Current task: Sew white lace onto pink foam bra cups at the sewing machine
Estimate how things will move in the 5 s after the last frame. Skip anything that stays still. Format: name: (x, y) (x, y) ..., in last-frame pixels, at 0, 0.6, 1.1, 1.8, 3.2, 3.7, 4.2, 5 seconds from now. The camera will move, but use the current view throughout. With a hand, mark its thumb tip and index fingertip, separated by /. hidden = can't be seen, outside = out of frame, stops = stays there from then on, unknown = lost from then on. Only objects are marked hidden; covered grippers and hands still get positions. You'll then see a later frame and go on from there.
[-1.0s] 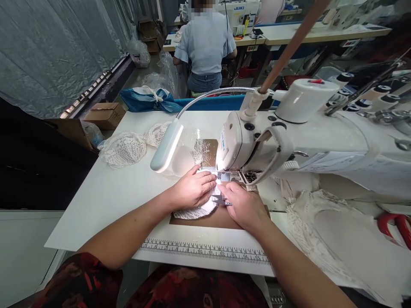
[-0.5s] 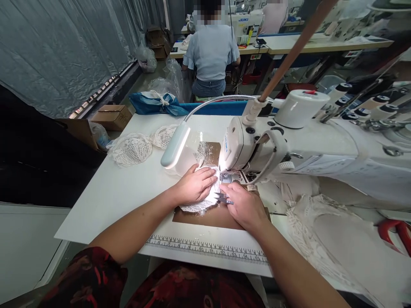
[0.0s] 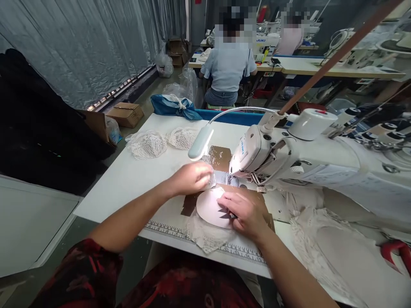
joined pair of pink bra cups with white lace: (212, 212) (216, 218) (220, 223) (220, 223) (222, 224) (222, 221) (221, 223) (222, 226)
small dark thread snips: (230, 213) (241, 203) (234, 195) (229, 197) (236, 195) (230, 193) stops
left hand: (210, 177)/(216, 175) (213, 184)/(213, 185) (225, 198)/(220, 193) (225, 199)/(219, 203) (222, 196)/(215, 195) (220, 192)/(219, 193) (224, 198)/(222, 200) (219, 202)/(219, 200)
right hand: (233, 211)/(217, 203) (227, 199)/(228, 202) (225, 194)/(220, 195) (225, 196)/(221, 195) (225, 195)/(222, 193) (229, 197)/(225, 191) (225, 197)/(222, 197) (223, 198)/(222, 195)

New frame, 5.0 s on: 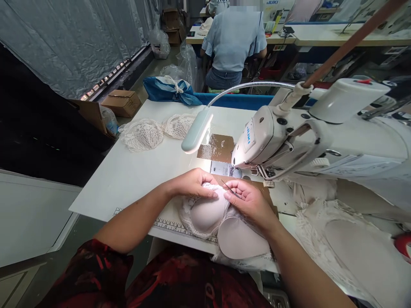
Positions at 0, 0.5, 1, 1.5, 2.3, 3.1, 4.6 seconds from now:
joined pair of pink bra cups with white lace: (223, 222) (224, 223) (224, 224) (224, 222) (190, 200) (156, 127) (162, 131)
small dark thread snips: (231, 189) (229, 189) (227, 191) (252, 199) (233, 195) (212, 197) (404, 302)
left hand: (220, 197)/(220, 194) (222, 193)/(221, 193) (224, 196)/(220, 197) (218, 189)/(213, 189) (165, 183)/(163, 186) (165, 155)/(162, 137) outside
right hand: (224, 192)/(223, 189) (228, 192)/(225, 188) (227, 194)/(225, 192) (241, 199)/(240, 192) (224, 196)/(217, 185) (220, 203)/(204, 192) (385, 289)/(387, 268)

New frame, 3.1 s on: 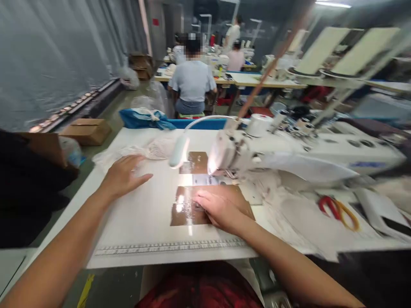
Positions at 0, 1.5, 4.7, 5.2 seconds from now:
small dark thread snips: (200, 206) (331, 247) (274, 234) (274, 234)
pink foam cup with white lace: hidden (327, 219) (214, 225) (215, 229)
left hand: (152, 176)/(148, 160) (326, 212)/(329, 211) unknown
right hand: (208, 210)/(193, 203) (324, 243)/(321, 228) (230, 225)/(223, 220) (232, 227)/(224, 222)

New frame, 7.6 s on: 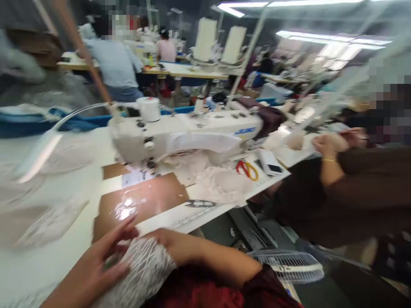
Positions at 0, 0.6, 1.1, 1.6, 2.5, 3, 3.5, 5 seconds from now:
pink foam cup with white lace: (140, 269) (132, 252) (129, 248) (126, 252) (121, 244) (120, 192) (132, 202) (102, 199)
right hand: (142, 283)/(147, 266) (148, 221)/(148, 230) (138, 233)/(146, 237) (134, 231)/(143, 236) (142, 211)/(148, 215) (153, 186)/(149, 189) (157, 189)/(150, 191) (154, 186)/(147, 184)

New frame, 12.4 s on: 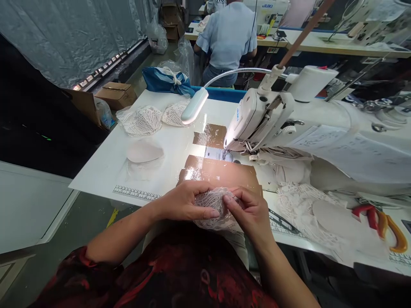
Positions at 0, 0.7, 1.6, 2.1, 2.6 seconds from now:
pink foam cup with white lace: (217, 210) (215, 213) (163, 161) (203, 157) (207, 172)
left hand: (219, 215)/(218, 203) (222, 200)/(221, 200) (162, 139)/(157, 147) (222, 174)/(219, 176) (220, 169)/(224, 167)
right hand: (224, 196)/(226, 206) (224, 195)/(225, 196) (214, 195)/(203, 195) (234, 171)/(224, 170) (231, 175)/(222, 170)

